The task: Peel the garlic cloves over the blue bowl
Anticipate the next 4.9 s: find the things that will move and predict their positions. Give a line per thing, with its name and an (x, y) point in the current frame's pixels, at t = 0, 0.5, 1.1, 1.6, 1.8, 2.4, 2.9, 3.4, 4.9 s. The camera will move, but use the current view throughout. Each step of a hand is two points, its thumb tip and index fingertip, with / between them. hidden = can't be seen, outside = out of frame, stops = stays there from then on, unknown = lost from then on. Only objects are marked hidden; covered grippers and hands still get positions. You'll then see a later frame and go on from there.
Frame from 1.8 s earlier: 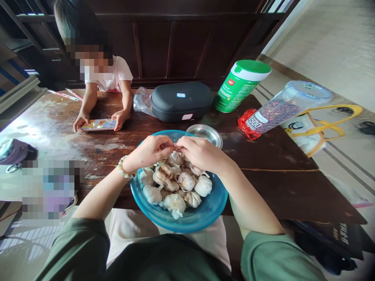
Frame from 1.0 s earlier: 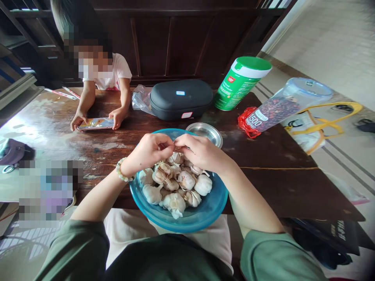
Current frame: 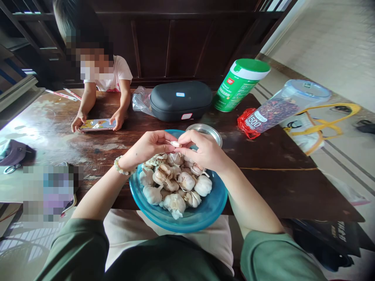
left hand: (178, 149)/(178, 144) (176, 143)/(176, 140) (176, 143)/(176, 141) (179, 143)/(180, 139) (178, 145)/(183, 142) (178, 147)/(181, 145) (177, 148)/(180, 145) (170, 141)/(170, 141) (177, 154)/(173, 150)
right hand: (176, 149)/(180, 146) (179, 144)/(177, 143) (182, 144)/(178, 147) (181, 145)/(180, 151) (181, 146)/(181, 152) (185, 143)/(185, 150) (190, 138)/(190, 143) (188, 133)/(189, 135) (180, 150)/(179, 154)

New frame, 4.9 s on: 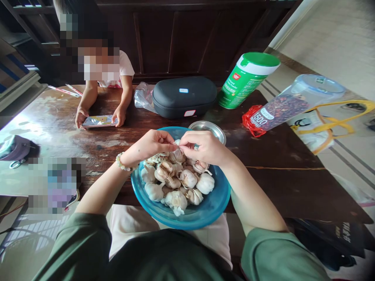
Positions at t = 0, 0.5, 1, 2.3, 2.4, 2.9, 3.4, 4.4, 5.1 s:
left hand: (179, 151)/(175, 147) (179, 152)/(174, 149) (179, 152)/(174, 150) (177, 145)/(174, 144) (177, 143)/(174, 143) (176, 142)/(172, 143) (177, 145)/(173, 145) (172, 146)/(173, 147) (177, 143)/(173, 144)
right hand: (182, 147)/(182, 151) (184, 146)/(184, 150) (182, 149)/(179, 150) (180, 144)/(179, 147) (179, 143)/(177, 144) (180, 140)/(179, 143) (183, 140)/(183, 144) (180, 143)/(181, 148) (183, 140)/(185, 142)

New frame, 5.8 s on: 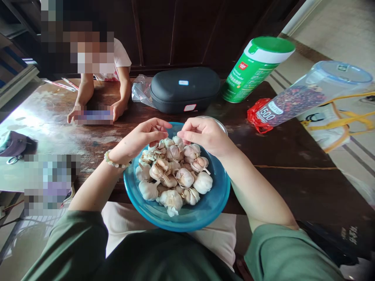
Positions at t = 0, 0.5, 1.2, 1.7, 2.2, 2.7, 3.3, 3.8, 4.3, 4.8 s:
small garlic clove: (161, 131) (161, 132) (162, 133) (165, 136) (173, 143) (174, 143) (173, 139) (176, 145) stops
left hand: (169, 135)/(172, 128) (167, 140)/(172, 130) (169, 138)/(173, 130) (170, 141)/(178, 130) (176, 151)/(178, 155) (176, 149)/(178, 141) (175, 145)/(172, 140) (177, 151)/(175, 146) stops
right hand: (177, 136)/(184, 138) (178, 133)/(178, 135) (198, 135)/(197, 136) (178, 143)/(175, 138) (179, 144)/(176, 147) (180, 141)/(184, 146) (180, 143)/(177, 142) (181, 144)/(180, 146) (180, 146)/(179, 147) (183, 145)/(181, 148)

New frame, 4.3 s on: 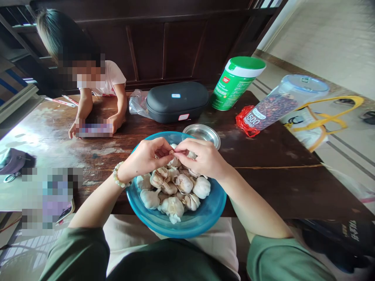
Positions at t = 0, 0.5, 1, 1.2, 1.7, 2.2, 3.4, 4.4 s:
right hand: (177, 154)/(176, 154) (179, 152)/(178, 155) (180, 153)/(179, 157) (181, 149)/(180, 153) (179, 150)/(178, 153) (178, 152)/(176, 156) (185, 145)/(185, 151) (181, 149)/(179, 154)

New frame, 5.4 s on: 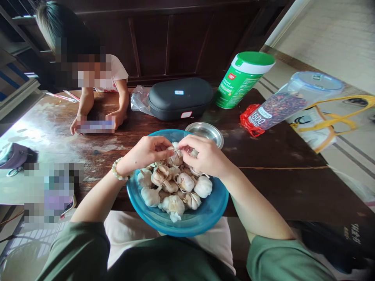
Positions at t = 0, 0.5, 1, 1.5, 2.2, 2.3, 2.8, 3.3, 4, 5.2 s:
small garlic clove: (175, 150) (176, 152) (183, 151) (182, 150) (178, 150) (178, 149) (172, 148) (176, 154) (173, 146) (173, 147)
right hand: (184, 150)/(181, 151) (183, 152)/(185, 156) (183, 152)/(186, 156) (182, 151)/(183, 154) (181, 150)/(182, 153) (182, 148)/(182, 151) (179, 150)/(174, 145) (179, 151)/(177, 156) (179, 154)/(179, 155) (180, 152)/(178, 152)

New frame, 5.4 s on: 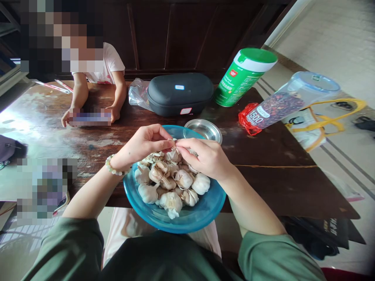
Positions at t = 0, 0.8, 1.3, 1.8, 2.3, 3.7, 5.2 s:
small garlic clove: (173, 144) (174, 146) (173, 144) (173, 147) (175, 149) (177, 154) (173, 143)
left hand: (175, 144)/(171, 142) (177, 147)/(174, 144) (176, 145)/(174, 141) (176, 149)/(175, 144) (176, 152)/(176, 148) (178, 163)/(180, 160) (178, 145)/(172, 142)

